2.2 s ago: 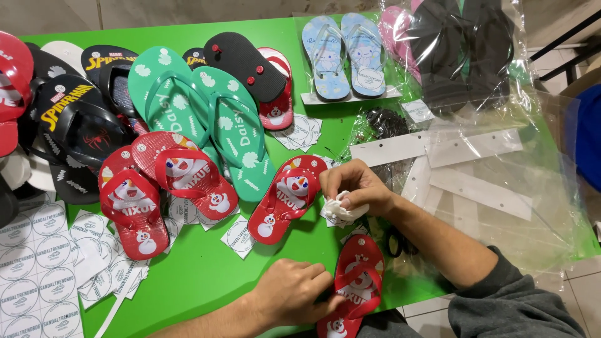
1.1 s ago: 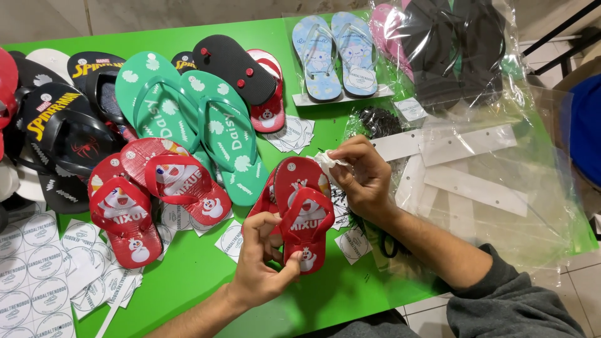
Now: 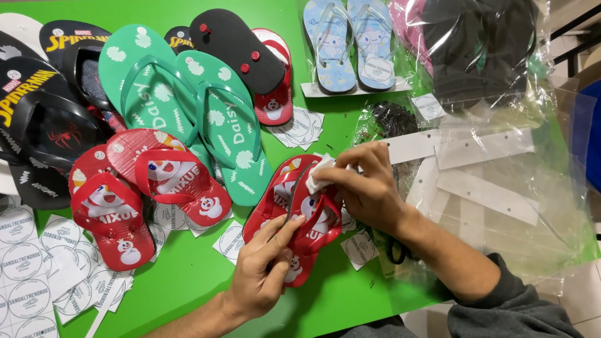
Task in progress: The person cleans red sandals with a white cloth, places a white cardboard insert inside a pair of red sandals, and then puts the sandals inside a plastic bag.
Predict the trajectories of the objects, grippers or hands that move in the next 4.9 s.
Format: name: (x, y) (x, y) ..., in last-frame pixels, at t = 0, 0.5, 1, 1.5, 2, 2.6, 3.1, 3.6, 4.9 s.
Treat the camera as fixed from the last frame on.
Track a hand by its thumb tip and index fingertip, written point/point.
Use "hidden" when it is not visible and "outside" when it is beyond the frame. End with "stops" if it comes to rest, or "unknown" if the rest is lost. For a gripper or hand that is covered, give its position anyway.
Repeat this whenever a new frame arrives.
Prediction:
red Mixue sandal: (313, 221) (307, 213) (319, 225) (308, 212) (299, 207) (304, 209) (290, 202) (288, 194) (302, 196)
crumpled white cloth: (320, 175) (317, 167) (320, 182) (323, 169) (314, 196) (331, 174) (308, 207) (315, 223) (296, 238)
left hand: (279, 255)/(297, 218) (291, 243)/(282, 195) (301, 254)/(296, 206) (292, 247)/(282, 200) (288, 244)/(271, 197) (290, 246)/(277, 201) (280, 238)/(262, 194) (293, 249)/(261, 193) (307, 260)/(283, 206)
right hand: (330, 175)/(318, 171) (328, 173)/(316, 162) (325, 185)/(309, 187) (336, 167)/(321, 164) (324, 200)/(314, 189) (324, 181)/(322, 167) (319, 204)/(317, 206) (329, 233)/(318, 219) (302, 237)/(294, 231)

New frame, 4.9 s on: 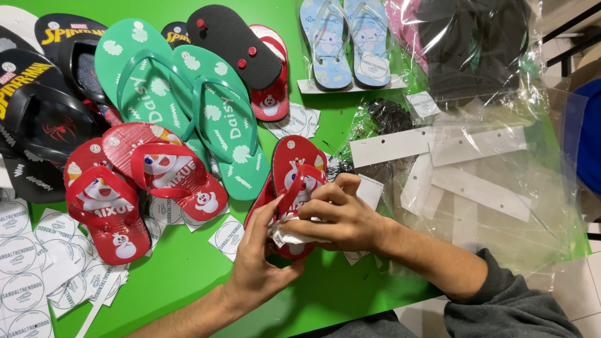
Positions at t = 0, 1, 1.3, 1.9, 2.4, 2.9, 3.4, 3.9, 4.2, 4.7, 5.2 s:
red Mixue sandal: (298, 191) (280, 188) (284, 194) (302, 203) (306, 200) (308, 199) (306, 201) (310, 202) (308, 203) (294, 194) (282, 187)
crumpled white cloth: (291, 231) (298, 215) (311, 192) (324, 175) (297, 220) (296, 238) (304, 227) (309, 227) (325, 205) (321, 191) (302, 215)
left hand: (302, 254)/(279, 201) (298, 248)/(262, 198) (302, 255)/(273, 210) (305, 269)/(286, 215) (303, 270)/(290, 212) (307, 267)/(291, 214) (307, 268)/(286, 211) (306, 269)/(293, 211) (307, 267)/(291, 210) (302, 259)/(280, 206) (301, 250)/(269, 201)
right hand: (297, 231)/(289, 224) (305, 216)/(297, 212) (305, 192)/(307, 183) (324, 177)/(317, 166) (312, 223)/(294, 218) (316, 238)/(298, 235) (321, 230)/(307, 225) (318, 230)/(305, 219) (320, 214)/(318, 199) (313, 193)/(316, 181) (309, 220)/(304, 215)

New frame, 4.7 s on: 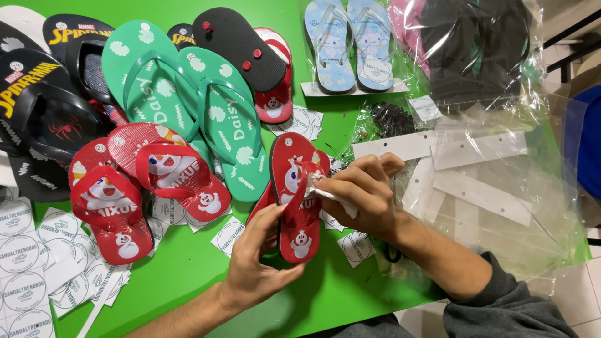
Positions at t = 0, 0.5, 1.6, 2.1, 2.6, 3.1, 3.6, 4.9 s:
red Mixue sandal: (297, 195) (285, 189) (308, 205) (299, 198) (297, 195) (300, 207) (328, 239) (322, 247)
red Mixue sandal: (266, 205) (266, 205) (266, 205) (266, 205) (266, 205) (266, 205) (266, 205) (294, 213)
crumpled white cloth: (324, 192) (304, 216) (331, 167) (326, 184) (337, 176) (354, 194) (358, 165) (340, 285)
left hand: (304, 260)/(282, 207) (303, 251)/(272, 202) (308, 266)/(295, 219) (307, 256)/(285, 213) (308, 257)/(282, 208) (305, 261)/(288, 227) (300, 310)/(320, 244) (300, 240)/(298, 231)
right hand: (316, 194)/(319, 183) (312, 221)/(307, 216) (338, 175)/(333, 170) (329, 180)/(323, 186) (337, 165)/(329, 182) (358, 172)/(357, 196) (373, 139)/(361, 147) (340, 164)/(333, 162)

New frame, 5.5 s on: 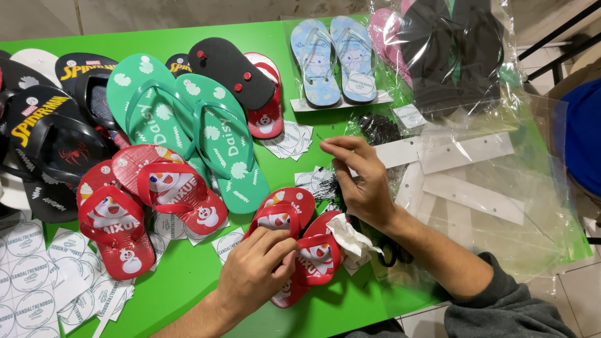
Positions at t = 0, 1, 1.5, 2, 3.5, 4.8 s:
red Mixue sandal: (315, 257) (283, 215) (298, 217) (305, 205) stops
red Mixue sandal: (277, 222) (230, 202) (253, 203) stops
thin black twist tie: (321, 139) (317, 200) hidden hidden (288, 214) (285, 219)
left hand: (291, 246)/(293, 246) (256, 224)/(257, 226) (283, 219)/(267, 208) (267, 225)/(273, 206) (267, 228)/(265, 228) (278, 227)/(269, 232)
right hand: (337, 159)/(324, 144) (335, 204)/(324, 211) (305, 220)/(294, 217) (302, 207)/(296, 204) (295, 218)/(293, 211) (291, 220)/(290, 210)

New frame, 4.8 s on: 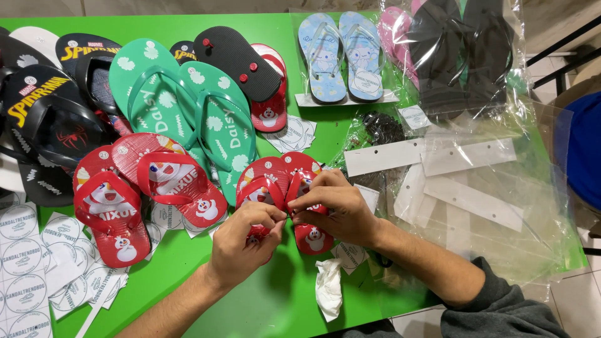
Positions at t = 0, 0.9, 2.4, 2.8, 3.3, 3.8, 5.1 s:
left hand: (280, 221)/(271, 226) (282, 224)/(269, 230) (282, 222)/(261, 235) (283, 221)/(254, 239) (285, 221)/(252, 237) (282, 220)/(252, 236) (280, 220)/(277, 229)
right hand: (293, 216)/(292, 205) (291, 220)/(293, 214) (291, 217)/(294, 213) (292, 217)/(295, 214) (290, 219)/(292, 212) (292, 218)/(294, 212) (345, 165)/(331, 157)

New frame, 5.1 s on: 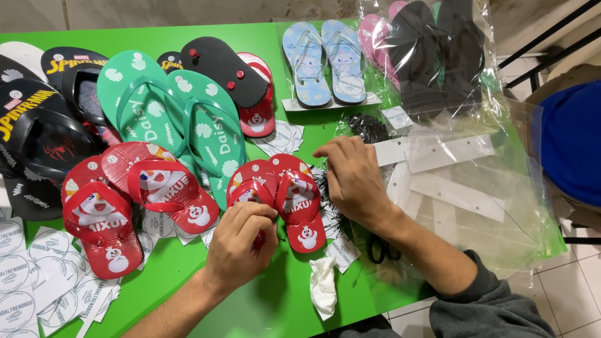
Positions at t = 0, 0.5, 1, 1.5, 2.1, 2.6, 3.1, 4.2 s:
clear plastic bag with white header: (392, 194) (385, 199) (384, 200) (384, 200) (379, 190) (397, 164) (414, 137) (371, 31)
right hand: (333, 165)/(319, 158) (326, 165)/(344, 156) (343, 162)/(351, 159) (345, 155)/(358, 157) (374, 127)/(394, 134) (427, 89)/(451, 103) (491, 65)/(512, 82) outside

